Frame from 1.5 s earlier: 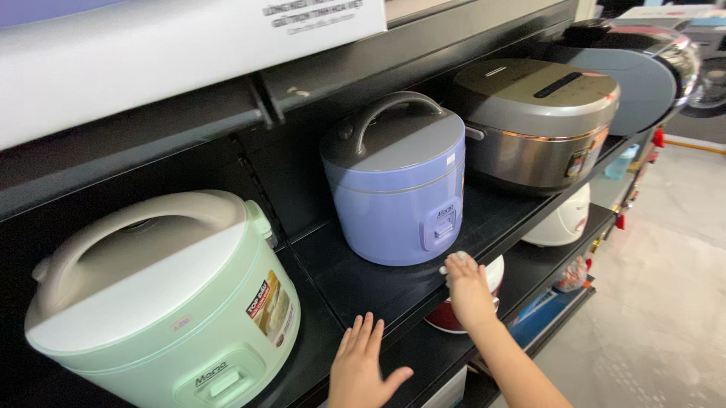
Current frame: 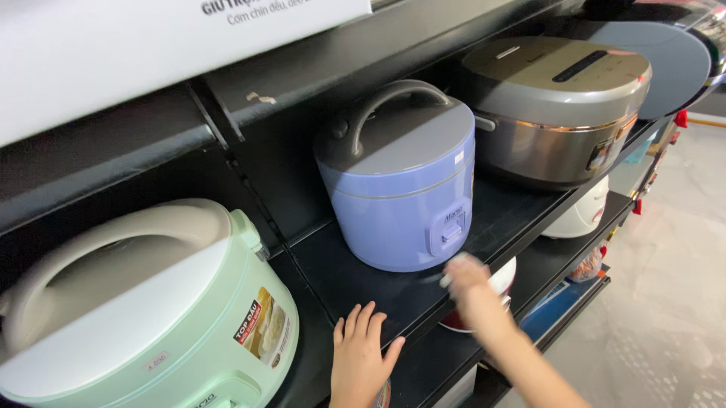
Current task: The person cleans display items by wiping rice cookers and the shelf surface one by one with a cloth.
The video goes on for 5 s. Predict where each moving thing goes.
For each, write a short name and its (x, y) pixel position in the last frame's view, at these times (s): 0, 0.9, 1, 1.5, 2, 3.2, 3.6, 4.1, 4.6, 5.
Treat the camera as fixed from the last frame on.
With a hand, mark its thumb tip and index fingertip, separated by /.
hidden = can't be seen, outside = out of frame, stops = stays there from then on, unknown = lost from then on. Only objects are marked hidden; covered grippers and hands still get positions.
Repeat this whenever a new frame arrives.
small white cloth: (459, 269) (385, 319) (381, 314) (326, 258) (356, 310) (423, 283) (474, 231) (456, 216) (415, 199) (453, 226)
left hand: (401, 338)/(380, 315) (392, 339)/(360, 302) (380, 327)/(349, 297) (355, 328)/(337, 297) (366, 320)/(344, 311) (424, 329)/(421, 308) (472, 268)/(463, 247) (471, 250)/(456, 239) (464, 252)/(446, 239) (468, 246)/(440, 224)
right hand: (456, 282)/(449, 268) (388, 353)/(371, 326) (379, 342)/(368, 321) (317, 277)/(317, 257) (349, 343)/(340, 324) (428, 292)/(418, 284) (475, 236)/(466, 230) (449, 235)/(443, 215) (409, 213)/(407, 195) (450, 250)/(440, 230)

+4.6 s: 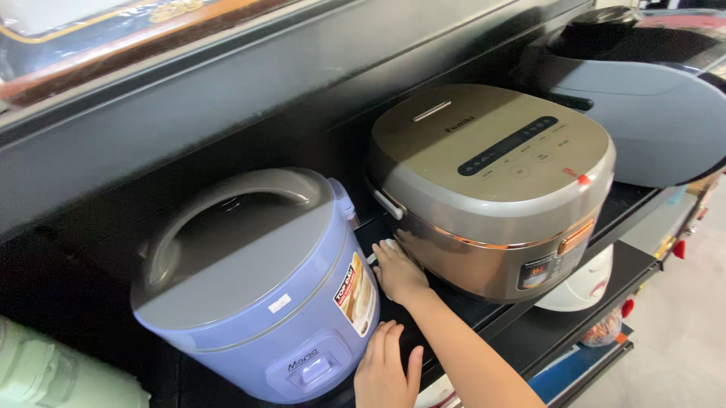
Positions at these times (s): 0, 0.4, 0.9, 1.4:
small white cloth: (385, 249) (412, 305) (430, 315) (452, 322)
left hand: (419, 346)/(398, 325) (420, 346)/(387, 311) (418, 336)/(398, 307) (418, 334)/(406, 320)
right hand: (376, 267)/(377, 243) (404, 338)/(396, 309) (434, 345)/(422, 323) (460, 348)/(447, 323)

